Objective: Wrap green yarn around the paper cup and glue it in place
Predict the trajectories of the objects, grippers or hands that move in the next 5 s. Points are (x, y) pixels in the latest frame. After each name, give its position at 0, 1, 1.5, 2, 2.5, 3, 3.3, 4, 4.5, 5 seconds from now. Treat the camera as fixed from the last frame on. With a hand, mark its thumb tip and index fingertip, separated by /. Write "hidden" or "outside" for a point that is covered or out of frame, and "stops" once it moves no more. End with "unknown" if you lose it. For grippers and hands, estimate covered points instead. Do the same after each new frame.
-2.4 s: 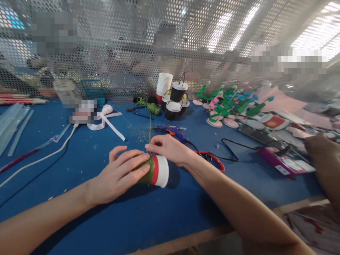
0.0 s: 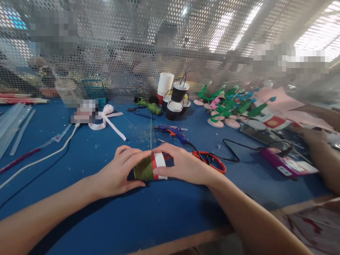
paper cup wrapped in green yarn: (150, 167) (148, 171) (146, 171) (146, 175) (147, 175) (147, 174) (147, 175) (149, 175) (148, 174) (148, 170)
ball of green yarn: (154, 108) (149, 109) (147, 108) (145, 107) (145, 107) (147, 108) stops
left hand: (144, 180)/(149, 153) (143, 180)/(151, 159) (142, 186)/(149, 157) (144, 197)/(149, 157) (144, 196)/(149, 158) (144, 196)/(149, 158) (145, 195)/(150, 158) (144, 196)/(150, 160) (145, 191)/(150, 159) (145, 184)/(150, 159)
right hand: (155, 170)/(151, 153) (152, 111)/(152, 110) (147, 109)/(148, 106) (141, 111)/(143, 109) (141, 106)/(142, 105) unknown

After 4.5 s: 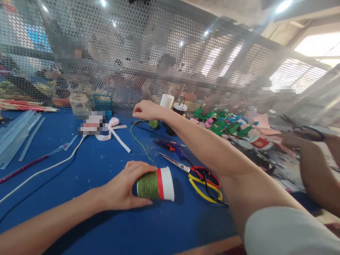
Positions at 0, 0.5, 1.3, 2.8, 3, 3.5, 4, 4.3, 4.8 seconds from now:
paper cup wrapped in green yarn: (155, 185) (154, 181) (155, 184) (156, 187) (157, 187) (154, 177) stops
blue hot glue gun: (172, 147) (172, 147) (172, 147) (181, 132) (182, 138) (193, 155) (190, 170) stops
left hand: (152, 202)/(157, 171) (151, 195)/(156, 171) (150, 198)/(159, 175) (150, 194)/(156, 183) (150, 191)/(157, 183) (146, 181)/(154, 174) (147, 181)/(154, 174) (147, 182)/(154, 174) (146, 178)/(154, 175)
right hand: (136, 115)/(136, 117) (165, 184)/(159, 166) (163, 186)/(157, 171) (180, 144)/(181, 143) (181, 151)/(179, 148) (185, 167)/(193, 175) (186, 181)/(195, 186) (186, 184)/(207, 195) (187, 183)/(199, 192)

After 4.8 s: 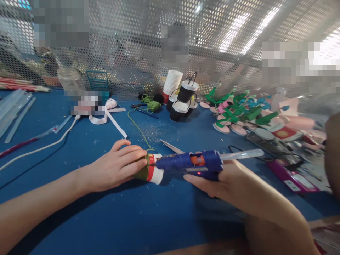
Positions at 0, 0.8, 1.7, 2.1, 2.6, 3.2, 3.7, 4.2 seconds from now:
blue hot glue gun: (192, 163) (191, 161) (191, 155) (191, 154) (192, 159) (193, 164) (191, 153) (189, 151)
right hand: (186, 177)/(200, 188) (184, 172)/(191, 174) (185, 165)/(195, 174) (184, 166)/(195, 175) (187, 171)/(198, 177) (188, 177)/(203, 189) (186, 163)/(195, 175) (184, 163)/(196, 175)

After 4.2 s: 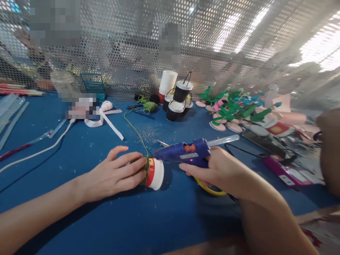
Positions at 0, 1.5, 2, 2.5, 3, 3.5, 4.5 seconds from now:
paper cup wrapped in green yarn: (149, 173) (147, 170) (146, 170) (143, 163) (146, 166) (151, 172) (155, 178)
blue hot glue gun: (185, 152) (189, 162) (180, 148) (175, 122) (174, 132) stops
left hand: (137, 173)/(145, 174) (135, 170)/(145, 168) (133, 172)/(143, 170) (130, 164)/(141, 164) (131, 169)/(142, 169) (137, 174)/(148, 169) (135, 179)/(149, 175)
right hand: (181, 164)/(193, 176) (183, 177)/(197, 186) (177, 161)/(191, 174) (172, 124)/(177, 133) (151, 129)/(156, 147) (149, 140)/(151, 146) (146, 149)/(150, 153)

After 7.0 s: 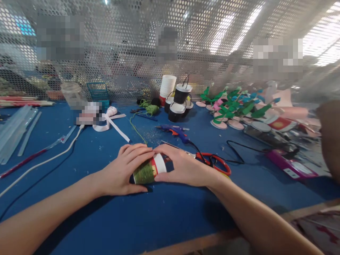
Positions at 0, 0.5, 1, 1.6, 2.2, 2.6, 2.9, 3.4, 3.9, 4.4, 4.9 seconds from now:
paper cup wrapped in green yarn: (149, 169) (150, 168) (150, 167) (153, 168) (149, 162) (146, 159) (146, 160) (147, 160) (147, 161) stops
blue hot glue gun: (175, 132) (175, 132) (175, 132) (175, 129) (183, 137) (182, 152) (183, 156) (184, 155) (185, 158) (185, 159) (186, 154)
left hand: (147, 190)/(154, 156) (147, 185)/(151, 159) (146, 177)/(150, 156) (148, 175)/(154, 162) (143, 171)/(149, 157) (142, 168)/(146, 153) (143, 168)/(146, 153) (143, 169)/(147, 154) (143, 168)/(148, 155) (143, 167)/(149, 154) (143, 165)/(150, 157)
right hand: (157, 177)/(151, 155) (157, 177)/(152, 157) (157, 162)/(157, 147) (177, 135)/(178, 135) (177, 151)/(179, 153) (177, 161)/(184, 168) (180, 165)/(186, 171) (180, 164)/(171, 156) (182, 167)/(186, 174) (183, 168)/(183, 171) (181, 164)/(184, 165)

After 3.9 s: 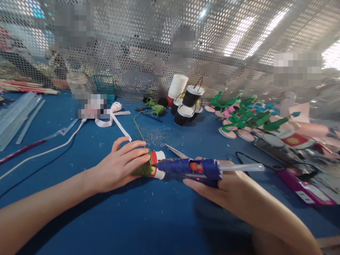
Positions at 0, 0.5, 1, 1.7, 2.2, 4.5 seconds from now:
blue hot glue gun: (191, 168) (192, 170) (192, 162) (192, 159) (187, 154) (192, 161)
right hand: (186, 178)/(189, 185) (188, 179)/(187, 182) (186, 173)/(188, 173) (186, 169)/(184, 165) (181, 163)/(177, 162) (190, 174)/(189, 173)

